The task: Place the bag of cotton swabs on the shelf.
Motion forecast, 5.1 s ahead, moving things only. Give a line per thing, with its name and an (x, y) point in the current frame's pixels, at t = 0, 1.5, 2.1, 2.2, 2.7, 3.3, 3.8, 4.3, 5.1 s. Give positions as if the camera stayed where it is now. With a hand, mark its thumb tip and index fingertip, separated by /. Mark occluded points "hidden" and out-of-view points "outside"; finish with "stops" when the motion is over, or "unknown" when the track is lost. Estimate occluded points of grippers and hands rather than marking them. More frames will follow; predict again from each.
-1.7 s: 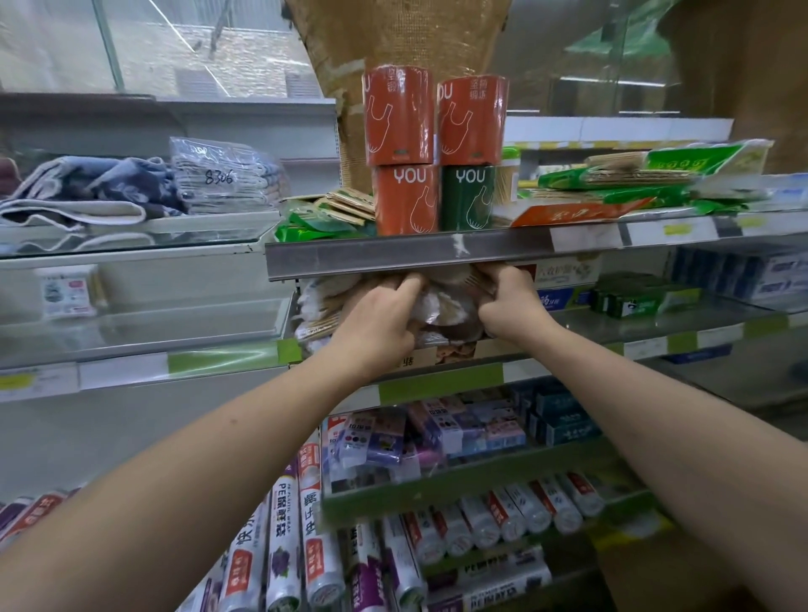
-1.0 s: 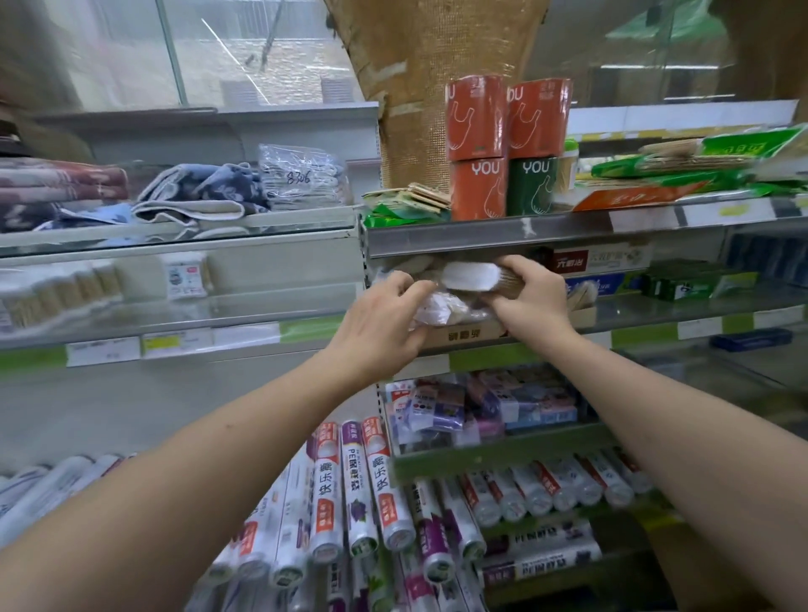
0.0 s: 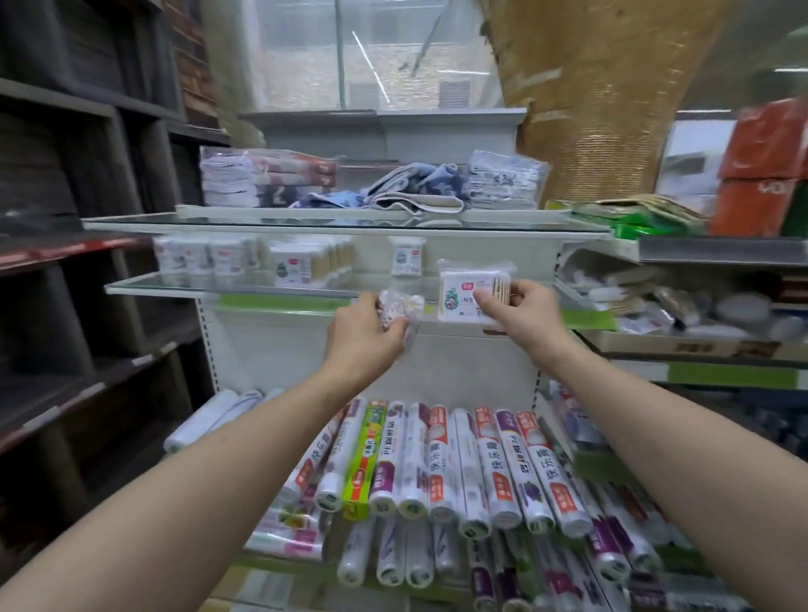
large bag of cotton swabs: (475, 294) (360, 259) (368, 256) (366, 256) (378, 256) (367, 256) (352, 251) (329, 245) hidden
soft clear bag of cotton swabs: (400, 309) (282, 273) (293, 271) (293, 271) (295, 272) (289, 270) (308, 278) (353, 281) (394, 262)
left hand: (402, 315)/(381, 321) (280, 256)/(267, 267) (288, 252)/(277, 267) (287, 251)/(276, 267) (295, 254)/(275, 265) (291, 255)/(265, 266) (307, 256)/(300, 269) (344, 255)/(341, 264) (383, 258)/(366, 245)
right hand: (475, 295)/(482, 298) (359, 257)/(383, 264) (367, 253)/(383, 262) (372, 255)/(382, 264) (391, 254)/(395, 264) (384, 251)/(388, 264) (358, 241)/(370, 258) (358, 271)/(362, 271) (399, 261)/(401, 257)

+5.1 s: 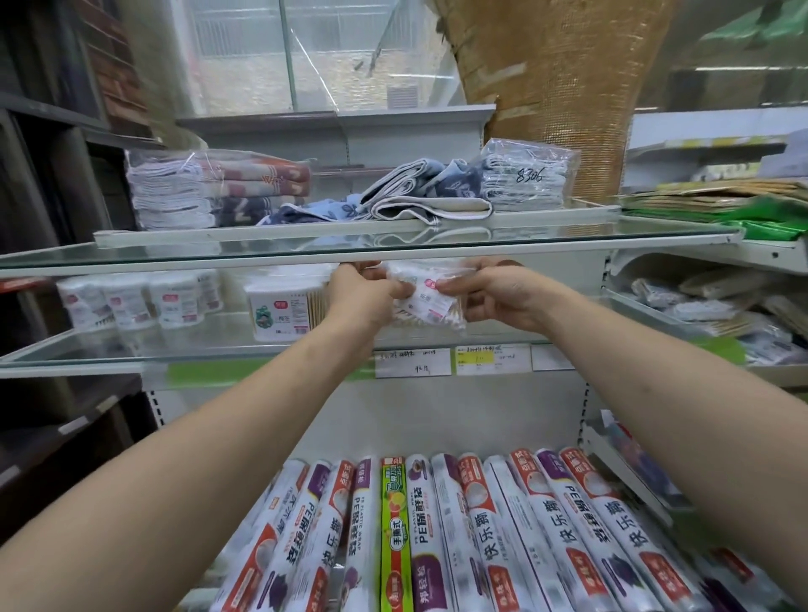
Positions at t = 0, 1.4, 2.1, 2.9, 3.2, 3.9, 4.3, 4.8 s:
soft clear bag of cotton swabs: (427, 293) (378, 284) (381, 284) hidden hidden (373, 286) stops
large bag of wooden cotton swabs: (285, 309) (285, 309) (285, 309) (272, 302) (260, 296) (282, 309) stops
left hand: (413, 289)/(384, 272) (372, 310)/(382, 289) (355, 310)/(366, 284) (294, 313)/(235, 283) (287, 298)/(225, 270) (252, 313)/(256, 281) (244, 318)/(249, 284) (233, 317)/(218, 280)
right hand: (438, 291)/(433, 283) (373, 303)/(402, 290) (383, 288)/(404, 277) (297, 320)/(290, 300) (296, 317)/(280, 298) (361, 292)/(351, 282) (376, 294)/(363, 284) (383, 295)/(377, 282)

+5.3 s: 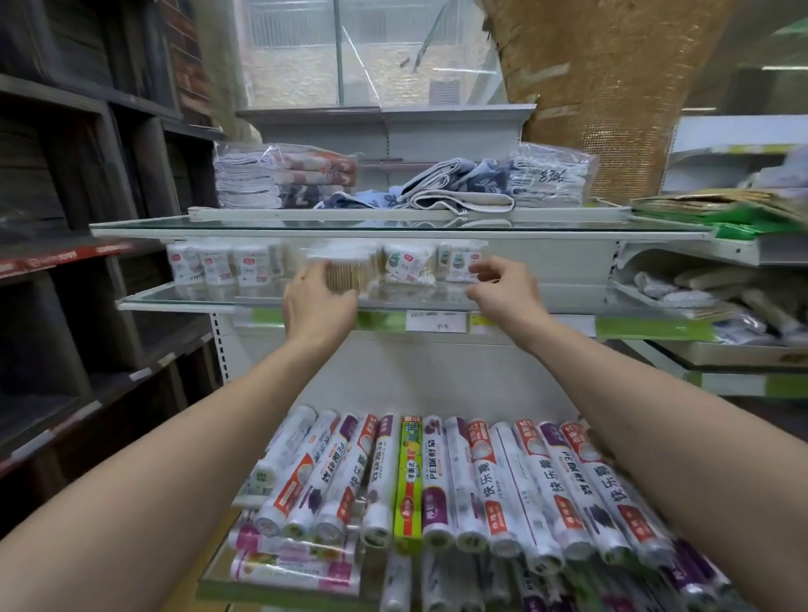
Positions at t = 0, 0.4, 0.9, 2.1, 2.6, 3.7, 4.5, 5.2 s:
small bag of cotton swabs: hidden hidden hidden hidden hidden (786, 299) (629, 274) (530, 280)
small bag of cotton swabs: hidden hidden hidden hidden (724, 291) (762, 300) (569, 274) (456, 276)
left hand: (348, 293)/(328, 262) (473, 318)/(451, 286) (632, 320)/(612, 289) (704, 300)/(684, 269) (716, 298)/(696, 275) (746, 304)/(724, 289) (553, 279)/(549, 282) (441, 272)/(444, 280)
right hand: (468, 288)/(465, 269) (566, 326)/(554, 297) (721, 339)/(710, 310) (736, 305)/(712, 276) (769, 297)/(759, 298) (786, 311)/(777, 304) (621, 286)/(636, 288) (512, 272)/(518, 276)

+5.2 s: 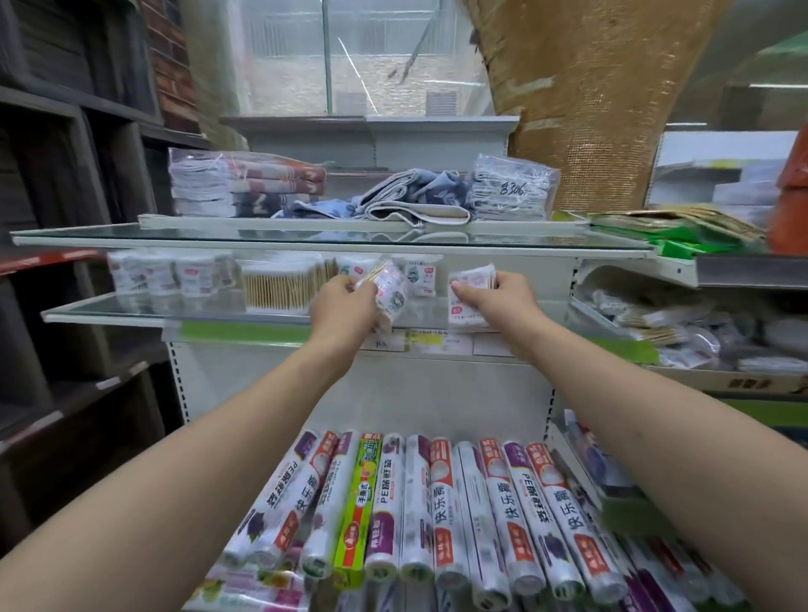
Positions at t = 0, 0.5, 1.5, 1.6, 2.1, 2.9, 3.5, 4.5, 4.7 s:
small bag of cotton swabs: (471, 297) (448, 294) (430, 276) (428, 277) (418, 278) hidden hidden hidden hidden
small bag of cotton swabs: (386, 291) (390, 280) (385, 280) (388, 280) (388, 284) (411, 283) (413, 279) stops
left hand: (369, 288)/(375, 296) (375, 267)/(372, 275) (377, 256)/(370, 265) (381, 255)/(371, 264) (389, 264)/(375, 275) (411, 250)/(400, 266) (368, 269)/(370, 255) (419, 282)/(416, 269) (470, 290)/(465, 278)
right hand: (451, 288)/(459, 292) (443, 302)/(436, 285) (440, 279)/(435, 274) (433, 278)/(431, 274) (406, 285)/(426, 279) (423, 279)/(428, 271) (410, 289)/(426, 287) (457, 287)/(484, 272) (508, 292)/(532, 279)

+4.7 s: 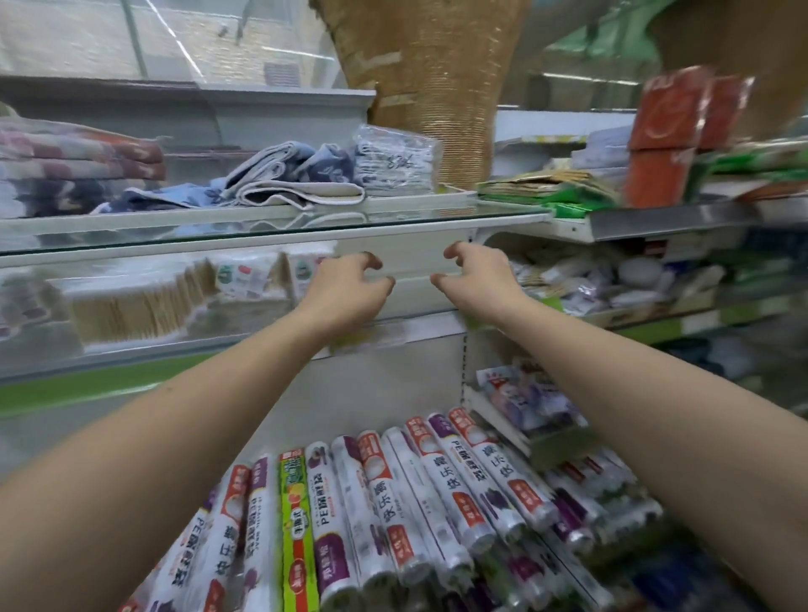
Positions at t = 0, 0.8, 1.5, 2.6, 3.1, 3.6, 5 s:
small bag of cotton swabs: hidden hidden hidden (547, 264) (461, 286) (386, 304) (327, 272)
small bag of cotton swabs: hidden hidden hidden (520, 279) (392, 287) (306, 311) (288, 276)
left hand: (390, 275)/(380, 261) (596, 279)/(567, 274) (588, 263)/(557, 253) (516, 285)/(513, 266) (388, 286)/(382, 289) (298, 299)/(291, 326) (298, 268)/(268, 258)
right hand: (428, 271)/(445, 254) (641, 290)/(644, 281) (580, 259)/(573, 257) (559, 271)/(554, 254) (473, 266)/(488, 279) (393, 278)/(408, 293) (331, 252)/(344, 269)

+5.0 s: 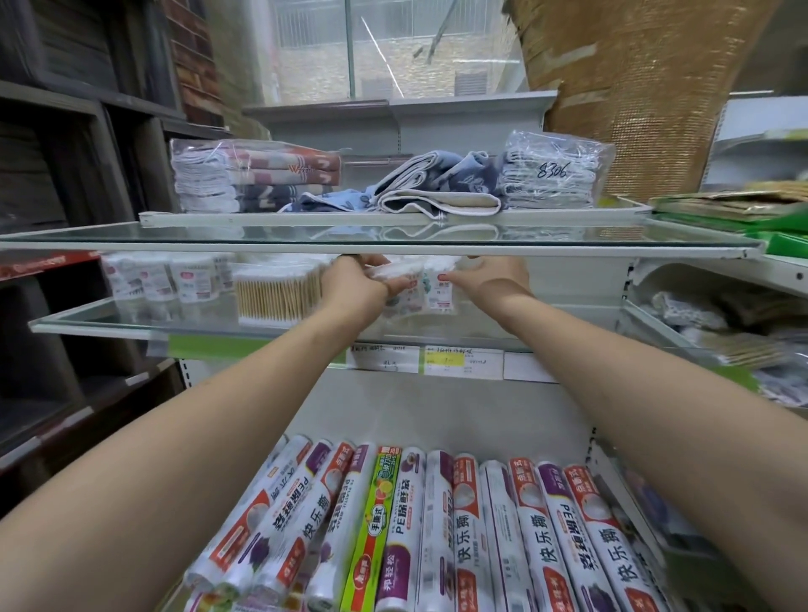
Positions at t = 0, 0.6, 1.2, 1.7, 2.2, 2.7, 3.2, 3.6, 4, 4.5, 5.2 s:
small bag of cotton swabs: (398, 284) (432, 286) stops
small bag of cotton swabs: hidden hidden hidden hidden hidden hidden (797, 356) (802, 360) (700, 340) (542, 325) (457, 306)
small bag of cotton swabs: hidden hidden hidden hidden hidden hidden (764, 316) (777, 313) (631, 308) (455, 315) (382, 291)
left hand: (408, 278)/(384, 264) (434, 285)/(408, 278) (412, 275)/(379, 258) (514, 324)/(488, 294) (765, 365)/(722, 328) (775, 375)/(754, 354) (770, 330)/(743, 336) (788, 312)/(771, 309) (630, 282)/(616, 314) (450, 282)/(444, 304) (382, 262)/(378, 285)
right hand: (447, 265)/(459, 283) (485, 274)/(490, 277) (493, 297)/(504, 279) (589, 356)/(604, 321) outside (794, 376)/(805, 379) (792, 346)/outside (802, 350)/outside (674, 329)/(671, 324) (534, 284)/(523, 301) (448, 296)/(466, 278)

